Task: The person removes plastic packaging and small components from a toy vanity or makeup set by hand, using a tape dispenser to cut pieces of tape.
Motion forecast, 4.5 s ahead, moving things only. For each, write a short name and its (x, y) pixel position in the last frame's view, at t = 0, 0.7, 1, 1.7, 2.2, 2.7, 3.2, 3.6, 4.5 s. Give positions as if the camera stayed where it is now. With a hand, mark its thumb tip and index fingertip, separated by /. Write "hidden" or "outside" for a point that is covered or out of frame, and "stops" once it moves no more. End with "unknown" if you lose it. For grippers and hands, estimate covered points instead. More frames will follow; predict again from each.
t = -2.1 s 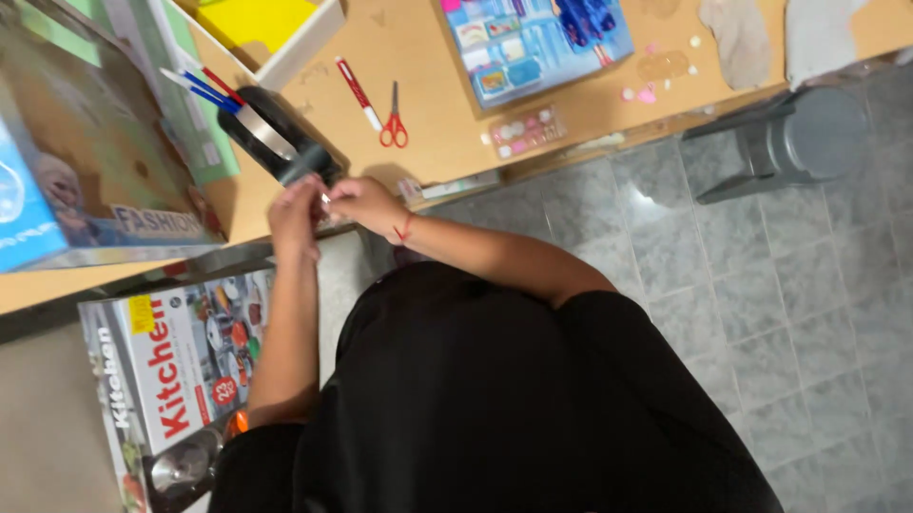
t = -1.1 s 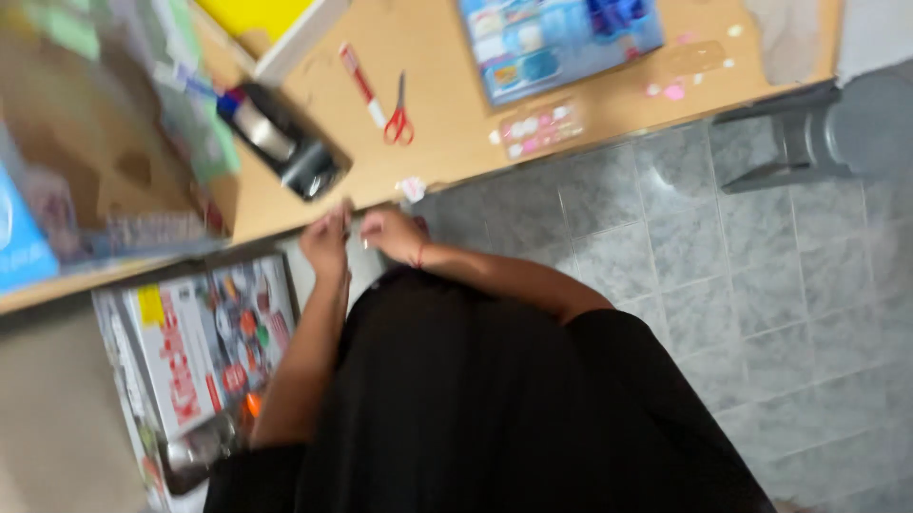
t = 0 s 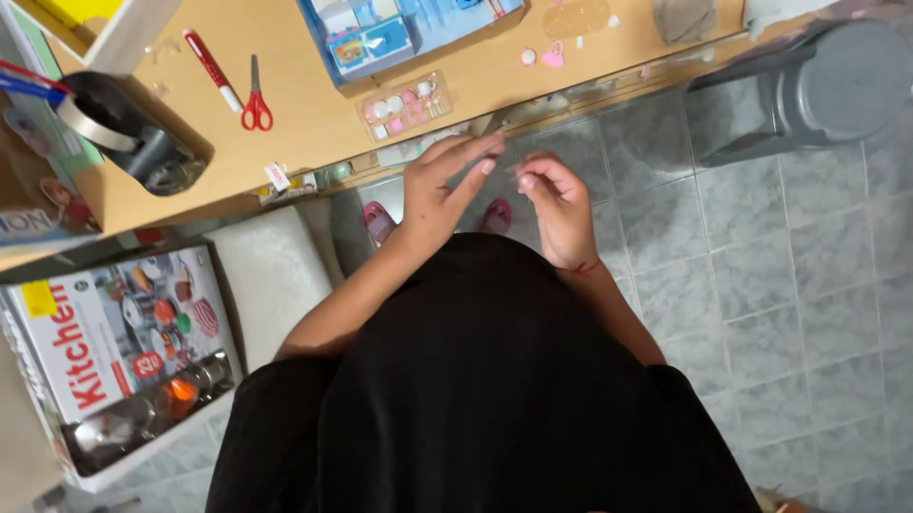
piece of clear tape: (511, 167) (489, 176) (515, 149) (423, 81) (427, 80) (431, 80) (433, 84) stops
left hand: (492, 161)/(500, 138) (454, 200)/(453, 174) (421, 175)/(407, 147) (401, 94)/(398, 91) (406, 91)/(397, 91) (410, 90)/(402, 86) (414, 93)/(402, 90) (420, 98)/(401, 89) (424, 95)/(402, 88)
right hand: (521, 177)/(518, 168) (520, 177)/(527, 173) (520, 134)/(527, 136) (449, 78)/(464, 77) (450, 75)/(463, 69) (452, 76)/(466, 71) (447, 79)/(465, 75) stops

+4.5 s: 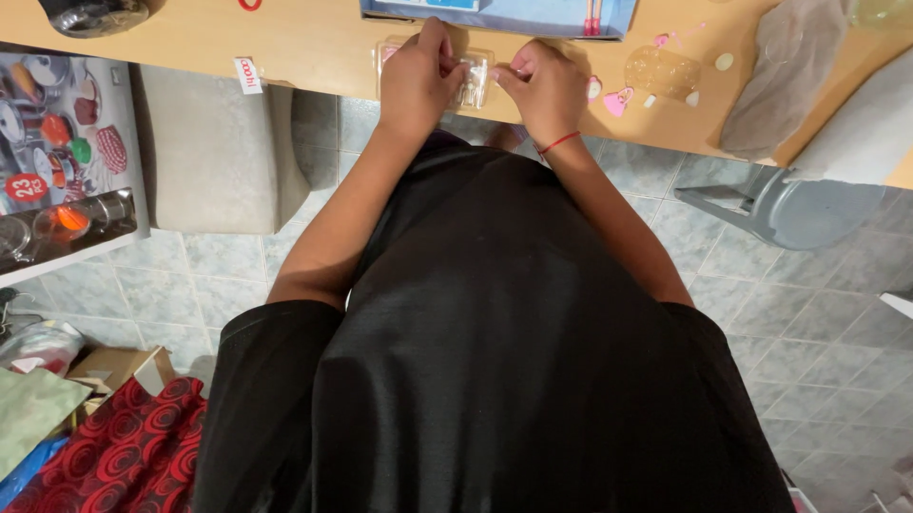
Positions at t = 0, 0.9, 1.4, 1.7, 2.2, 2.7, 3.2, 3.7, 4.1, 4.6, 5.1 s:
clear blister pack of pink and white toy accessories: (439, 76) (434, 67) (433, 63) (430, 69) (437, 74) (482, 84) (552, 73) (597, 64) (667, 34) (882, 84) outside
piece of clear tape: (481, 70) (484, 74) (482, 81) (478, 78) (480, 82) (501, 78) (567, 74) hidden hidden hidden hidden
left hand: (463, 72)/(442, 56) (486, 99)/(478, 74) (470, 104)/(475, 82) (459, 112)/(468, 78) (469, 102)/(455, 108) (491, 116)/(476, 111) (543, 90)/(518, 84) (593, 129)/(591, 108) (663, 118)/(651, 118) (844, 141)/(842, 141) (875, 143)/(892, 125)
right hand: (492, 70)/(515, 75) (487, 76)/(515, 76) (486, 82)/(505, 79) (480, 80)/(505, 79) (478, 82)/(491, 87) (504, 75)/(505, 91) (579, 70)/(583, 91) (626, 99)/(601, 111) (718, 85)/(682, 59) outside outside

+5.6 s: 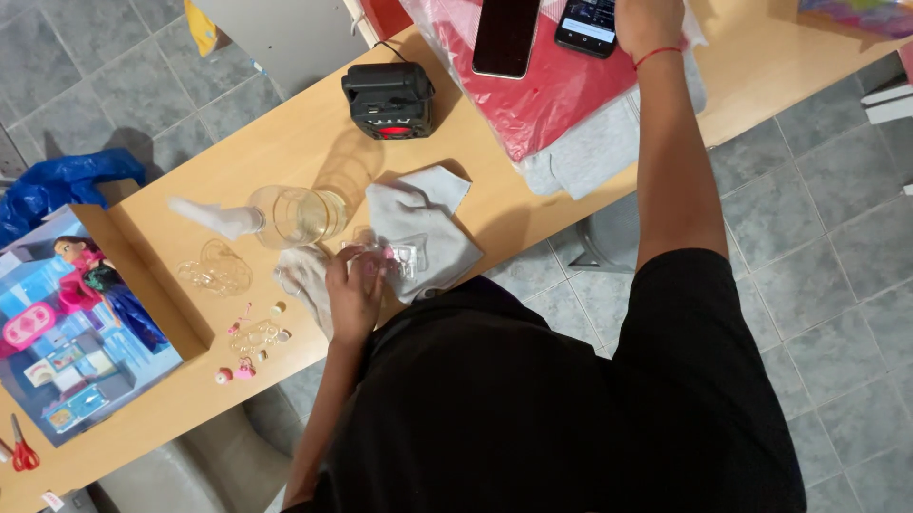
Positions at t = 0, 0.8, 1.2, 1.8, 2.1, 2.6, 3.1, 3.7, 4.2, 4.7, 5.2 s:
clear blister pack of pink and white toy accessories: (389, 258) (402, 276) (338, 338) (205, 459) (173, 439) (83, 457) (94, 460) stops
left hand: (383, 268)/(371, 257) (346, 270)/(339, 259) (258, 363)/(250, 354) outside (108, 496)/(90, 496) (30, 495)/(14, 487) outside outside outside outside outside
right hand: outside (426, 266)/(416, 270) (321, 348)/(316, 320) (168, 481)/(154, 470) (142, 459)/(118, 459) outside outside outside outside outside outside

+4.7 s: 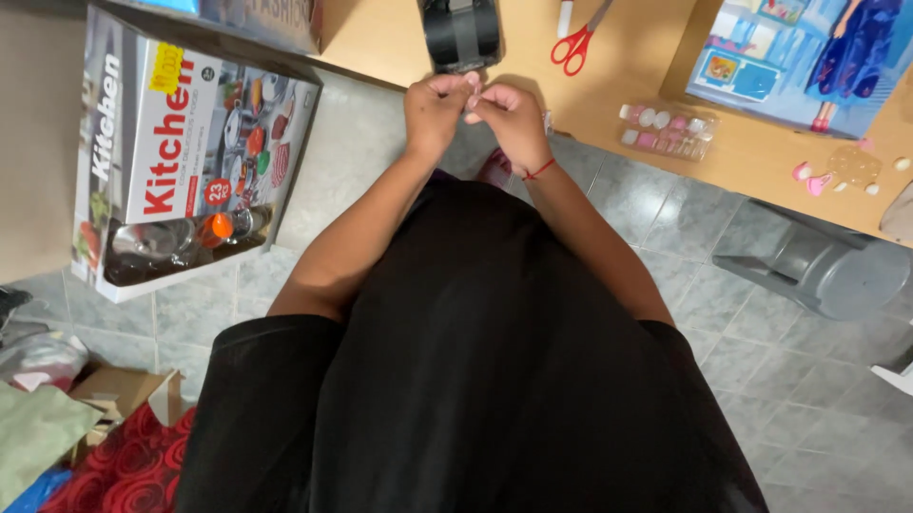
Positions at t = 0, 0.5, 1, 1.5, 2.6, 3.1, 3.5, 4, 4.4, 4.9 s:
piece of clear tape: (474, 97) (470, 94) (471, 84) (462, 78) (642, 221) (685, 261) (719, 331) (642, 255) (625, 177) (621, 144)
left hand: (475, 76)/(479, 92) (475, 73)/(480, 87) (476, 67)/(477, 82) (467, 61)/(464, 69) (588, 179)/(589, 111) (689, 245)/(694, 246) (730, 311)/(709, 305) (649, 239)/(646, 240) (601, 156)/(613, 159) (609, 129)/(608, 127)
right hand: (469, 101)/(469, 107) (469, 98)/(469, 108) (472, 94)/(472, 107) (469, 85)/(465, 94) (658, 240)/(643, 245) (690, 267)/(670, 270) (634, 229)/(615, 225) (645, 260)/(643, 260) (667, 172)/(661, 175) (619, 173)/(647, 138)

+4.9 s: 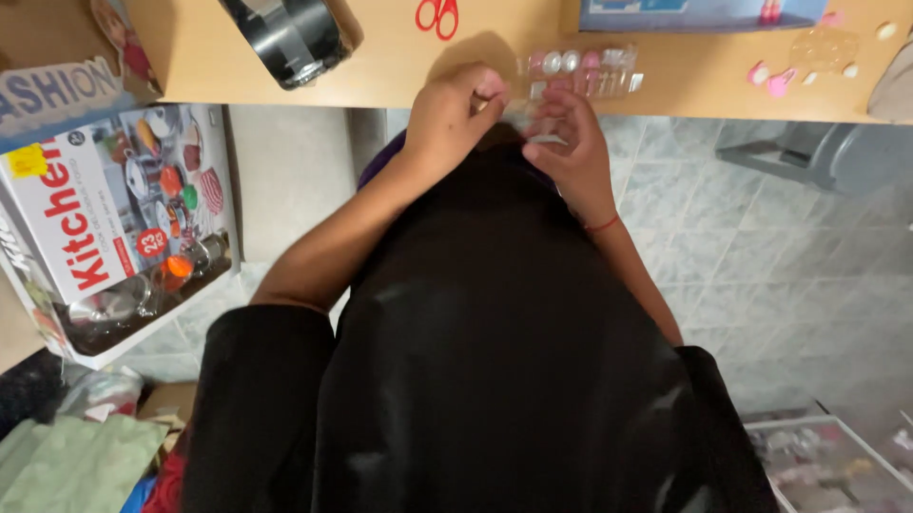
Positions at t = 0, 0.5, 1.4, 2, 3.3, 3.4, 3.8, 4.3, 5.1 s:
clear blister pack of pink and white toy accessories: (582, 73) (582, 73) (582, 73) (571, 73) (569, 75) (569, 74) (569, 75) (576, 82) (664, 100)
piece of clear tape: (518, 113) (516, 80) (514, 89) (505, 96) (500, 99) (500, 98) (501, 100) (521, 103) (652, 125)
left hand: (499, 98)/(499, 96) (497, 72)/(493, 72) (495, 99)/(492, 97) (483, 106)/(482, 110) (478, 105)/(476, 108) (480, 103)/(475, 108) (478, 105)/(474, 112) (505, 114)/(502, 109) (650, 142)/(640, 123)
right hand: (521, 147)/(548, 96) (546, 82)/(553, 75) (544, 82)/(538, 80) (526, 86)/(534, 80) (527, 95)/(529, 96) (527, 100)/(527, 103) (522, 107)/(529, 110) (552, 123)/(565, 128) (698, 164)/(704, 161)

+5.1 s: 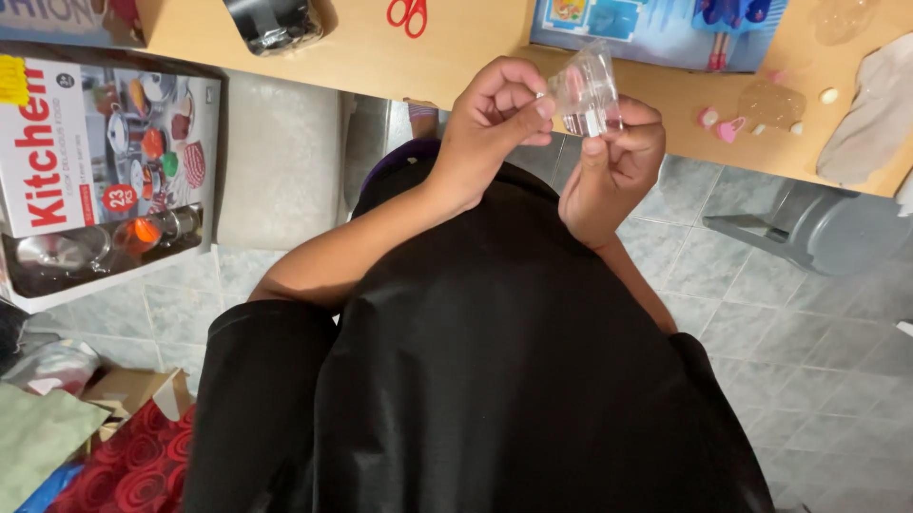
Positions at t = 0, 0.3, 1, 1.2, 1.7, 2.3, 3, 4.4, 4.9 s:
clear blister pack of pink and white toy accessories: (585, 90) (604, 86) (646, 62) (640, 70) (637, 75) (571, 87) (569, 83) (579, 92) (557, 99)
piece of clear tape: (555, 94) (571, 93) (595, 89) (585, 100) (573, 93) (518, 84) (519, 84) (515, 112) (498, 136)
left hand: (552, 110)/(546, 93) (560, 108)/(552, 91) (598, 94)/(583, 79) (587, 107)/(571, 93) (560, 90)/(555, 80) (505, 86)/(504, 83) (514, 89)/(516, 87) (508, 108)/(509, 111) (479, 143)/(479, 142)
right hand: (597, 138)/(609, 143) (610, 133)/(620, 136) (586, 91)/(588, 100) (573, 100)/(573, 108) (578, 103)/(580, 116) (528, 99)/(525, 102) (531, 94)/(527, 67) (528, 112)/(526, 103) (532, 116)/(529, 117)

